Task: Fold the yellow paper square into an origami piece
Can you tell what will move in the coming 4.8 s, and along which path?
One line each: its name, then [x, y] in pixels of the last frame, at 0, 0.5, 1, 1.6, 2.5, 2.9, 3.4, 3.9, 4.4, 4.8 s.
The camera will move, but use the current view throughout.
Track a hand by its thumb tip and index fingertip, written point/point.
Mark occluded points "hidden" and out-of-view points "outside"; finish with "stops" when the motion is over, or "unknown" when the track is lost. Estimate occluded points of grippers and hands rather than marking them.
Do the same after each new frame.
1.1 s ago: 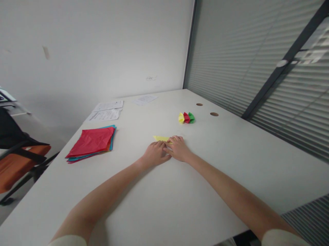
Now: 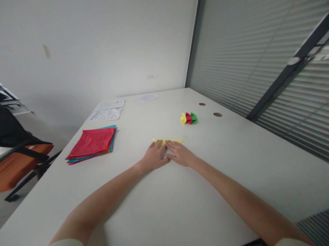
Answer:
left hand: [168, 158]/[168, 146] [168, 158]/[166, 145] [168, 158]/[166, 145] [168, 158]/[165, 146] [169, 158]/[164, 147] [169, 158]/[165, 146] [167, 155]/[166, 149] [161, 150]/[165, 149] [162, 149]/[163, 147] [163, 150]/[162, 142]
right hand: [165, 155]/[164, 144] [165, 155]/[163, 145] [166, 155]/[164, 145] [166, 155]/[164, 145] [169, 155]/[168, 145] [166, 150]/[165, 142] [174, 147]/[172, 142] [170, 150]/[170, 147] [170, 149]/[171, 143] [172, 147]/[170, 142]

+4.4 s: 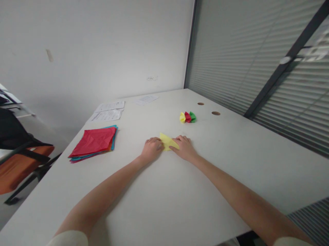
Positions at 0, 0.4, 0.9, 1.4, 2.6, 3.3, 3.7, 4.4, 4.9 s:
yellow folded paper sheet: [168, 142] [167, 142] [165, 136] [165, 136] [165, 137] [165, 139] [165, 140] [170, 142] [173, 142]
left hand: [162, 147]/[163, 145] [163, 147]/[162, 140] [163, 139]/[163, 138] [161, 138]/[163, 138] [167, 142]/[168, 135] [164, 141]/[164, 134] [165, 143]/[162, 132] [166, 140]/[163, 135] [168, 148]/[169, 139]
right hand: [170, 146]/[171, 140] [172, 144]/[170, 139] [173, 140]/[170, 133] [173, 140]/[170, 133] [170, 142]/[165, 136] [170, 141]/[168, 141] [170, 140]/[169, 140] [171, 140]/[170, 141] [173, 137]/[172, 139]

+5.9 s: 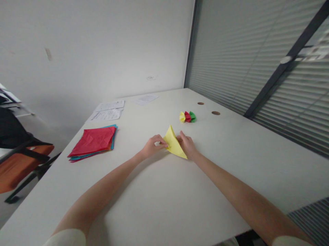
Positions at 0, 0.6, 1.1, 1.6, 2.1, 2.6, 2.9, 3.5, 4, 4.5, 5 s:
yellow folded paper sheet: [173, 143] [170, 139] [167, 139] [163, 135] [162, 138] [164, 139] [166, 139] [168, 143] stops
left hand: [168, 146]/[166, 146] [161, 134]/[159, 137] [163, 138]/[157, 132] [156, 131]/[155, 130] [153, 133]/[148, 128] [163, 150]/[167, 148] [163, 152]/[167, 149] [171, 160]/[174, 157] [171, 159]/[174, 155] [171, 159]/[174, 151] [171, 159]/[174, 152]
right hand: [179, 131]/[173, 141] [175, 133]/[171, 140] [170, 141]/[170, 139] [173, 139]/[173, 131] [173, 145]/[166, 142] [177, 148]/[169, 150] [176, 148]/[172, 146] [177, 139]/[178, 141] [178, 137]/[179, 139] [177, 135]/[178, 136] [173, 133]/[177, 136]

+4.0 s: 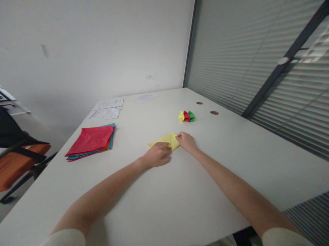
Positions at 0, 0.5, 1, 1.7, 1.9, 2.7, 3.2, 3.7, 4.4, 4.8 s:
left hand: [170, 158]/[172, 154] [170, 158]/[173, 150] stops
right hand: [177, 136]/[178, 138] [176, 134]/[177, 135] [172, 133]/[176, 135] [174, 132]/[175, 134] [172, 132]/[175, 135] [173, 133]/[176, 135] [172, 133]/[176, 135] [179, 143]/[179, 141] [178, 137]/[178, 140] [174, 132]/[173, 136]

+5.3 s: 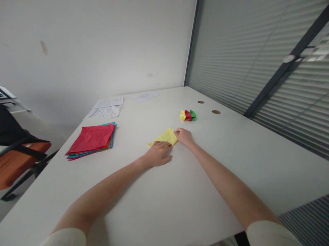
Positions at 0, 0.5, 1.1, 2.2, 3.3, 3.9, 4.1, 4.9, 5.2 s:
left hand: [171, 157]/[173, 149] [171, 157]/[173, 148] [170, 153]/[170, 144] [169, 153]/[170, 145] [169, 153]/[170, 149] [170, 153]/[172, 144] [170, 153]/[172, 145] [170, 153]/[172, 146] [167, 149]/[168, 147]
right hand: [175, 132]/[175, 134] [180, 124]/[177, 134] [181, 123]/[177, 132] [171, 132]/[171, 135] [170, 131]/[172, 131] [167, 129]/[170, 131] stops

